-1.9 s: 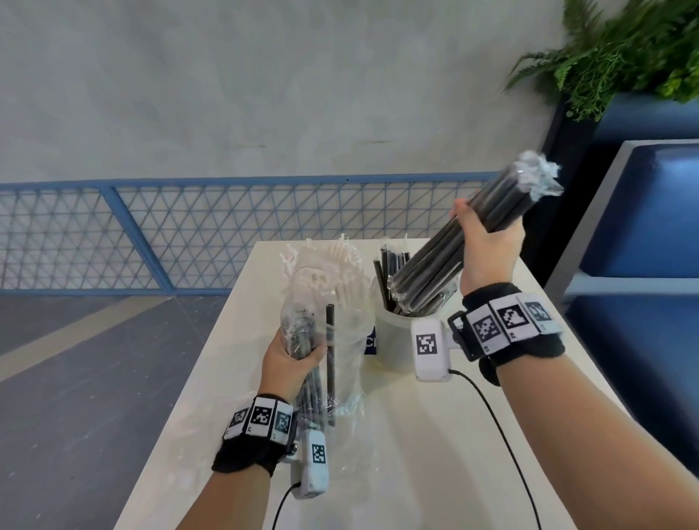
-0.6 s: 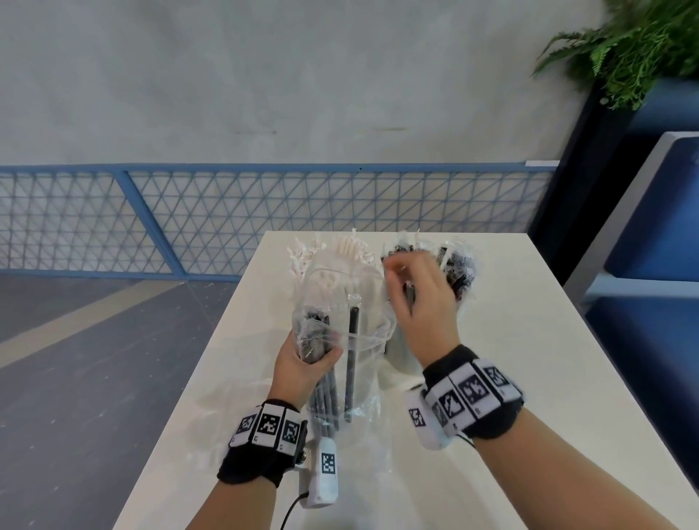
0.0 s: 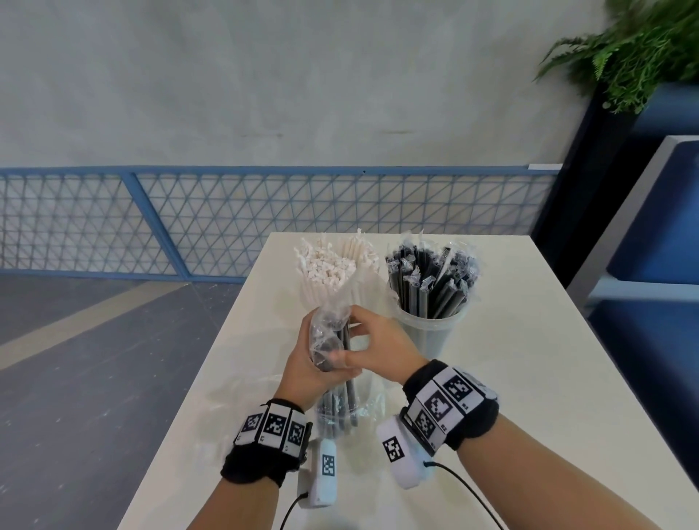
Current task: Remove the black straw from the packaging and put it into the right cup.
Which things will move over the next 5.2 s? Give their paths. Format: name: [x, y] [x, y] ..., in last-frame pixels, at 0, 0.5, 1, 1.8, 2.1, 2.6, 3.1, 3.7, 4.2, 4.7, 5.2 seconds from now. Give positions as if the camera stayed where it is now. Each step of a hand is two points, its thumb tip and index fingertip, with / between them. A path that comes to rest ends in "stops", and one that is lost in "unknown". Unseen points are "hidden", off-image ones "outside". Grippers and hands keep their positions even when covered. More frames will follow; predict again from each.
bundle of wrapped black straws: [334, 372] [346, 370] [358, 323] [452, 258] [500, 229] [426, 262] [417, 282] stops
clear plastic straw bag: [344, 377] [345, 387] [343, 370] [349, 362] [347, 362] [348, 343] [332, 347] [322, 366] [336, 411] [333, 414] [366, 428]
left hand: [357, 375]/[333, 314] [371, 387]/[365, 350] [360, 376]/[352, 358] [346, 359]/[342, 352] [329, 349]/[329, 345] [338, 328]/[338, 327] [317, 323]/[321, 324] [310, 356]/[273, 354] [303, 349]/[284, 372] [274, 360]/[277, 367] [382, 447]/[370, 388]
right hand: [325, 357]/[332, 317] [323, 349]/[337, 335] [342, 295]/[351, 279] [444, 230]/[455, 228] [485, 202]/[492, 202] [401, 255]/[414, 247] [396, 294]/[446, 246] [399, 374]/[396, 370] [386, 390]/[386, 395] [374, 421]/[392, 369] [363, 456]/[373, 403]

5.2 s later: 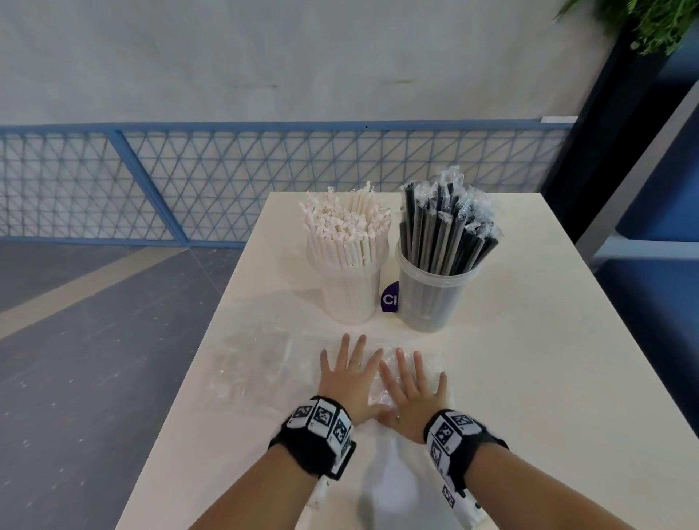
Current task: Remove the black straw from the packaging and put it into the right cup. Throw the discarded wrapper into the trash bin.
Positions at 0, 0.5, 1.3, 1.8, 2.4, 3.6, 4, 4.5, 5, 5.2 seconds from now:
clear plastic straw bag: [377, 382] [376, 387] [414, 389] [414, 389] [414, 389] [387, 386] [382, 421] [291, 336] [274, 321] [282, 319]
left hand: [392, 400]/[379, 345] [362, 433]/[351, 354] [454, 265]/[402, 211] [455, 277]/[424, 218] [460, 255]/[411, 183] [352, 358]/[345, 318] [358, 363]/[358, 360] [285, 367]/[234, 364] [259, 352]/[264, 347] [256, 346]/[265, 354]
right hand: [375, 409]/[383, 360] [391, 430]/[396, 367] [451, 275]/[499, 233] [430, 261]/[457, 196] [446, 242]/[493, 170] [386, 345]/[382, 320] [358, 393]/[360, 364] [335, 355]/[338, 355] [322, 345]/[325, 310] [322, 329]/[330, 310]

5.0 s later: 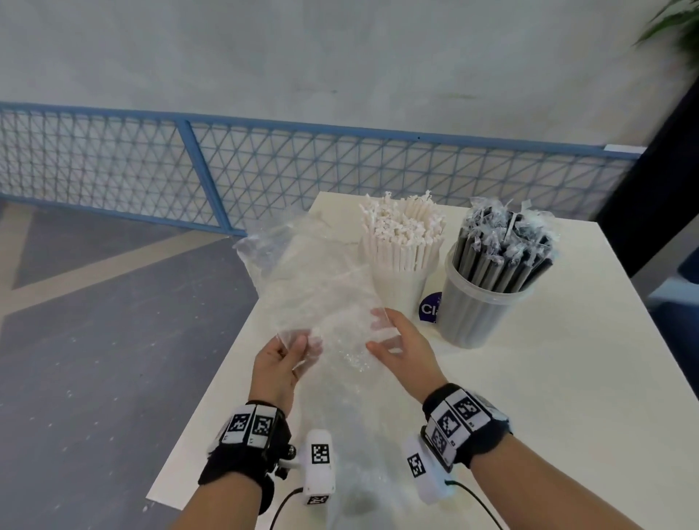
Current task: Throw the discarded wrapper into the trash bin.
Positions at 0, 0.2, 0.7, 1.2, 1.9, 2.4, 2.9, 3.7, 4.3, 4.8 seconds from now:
clear plastic straw bag: [325, 311] [333, 311] [316, 309] [326, 346] [394, 405] hidden hidden hidden hidden hidden
left hand: [305, 339]/[310, 335] [303, 332]/[311, 342] [297, 344]/[311, 347] [284, 356]/[293, 349] [361, 363]/[353, 335] unknown
right hand: [365, 341]/[373, 308] [367, 326]/[377, 309] [348, 325]/[362, 299] [378, 350]/[362, 349] [427, 394]/[437, 388] unknown

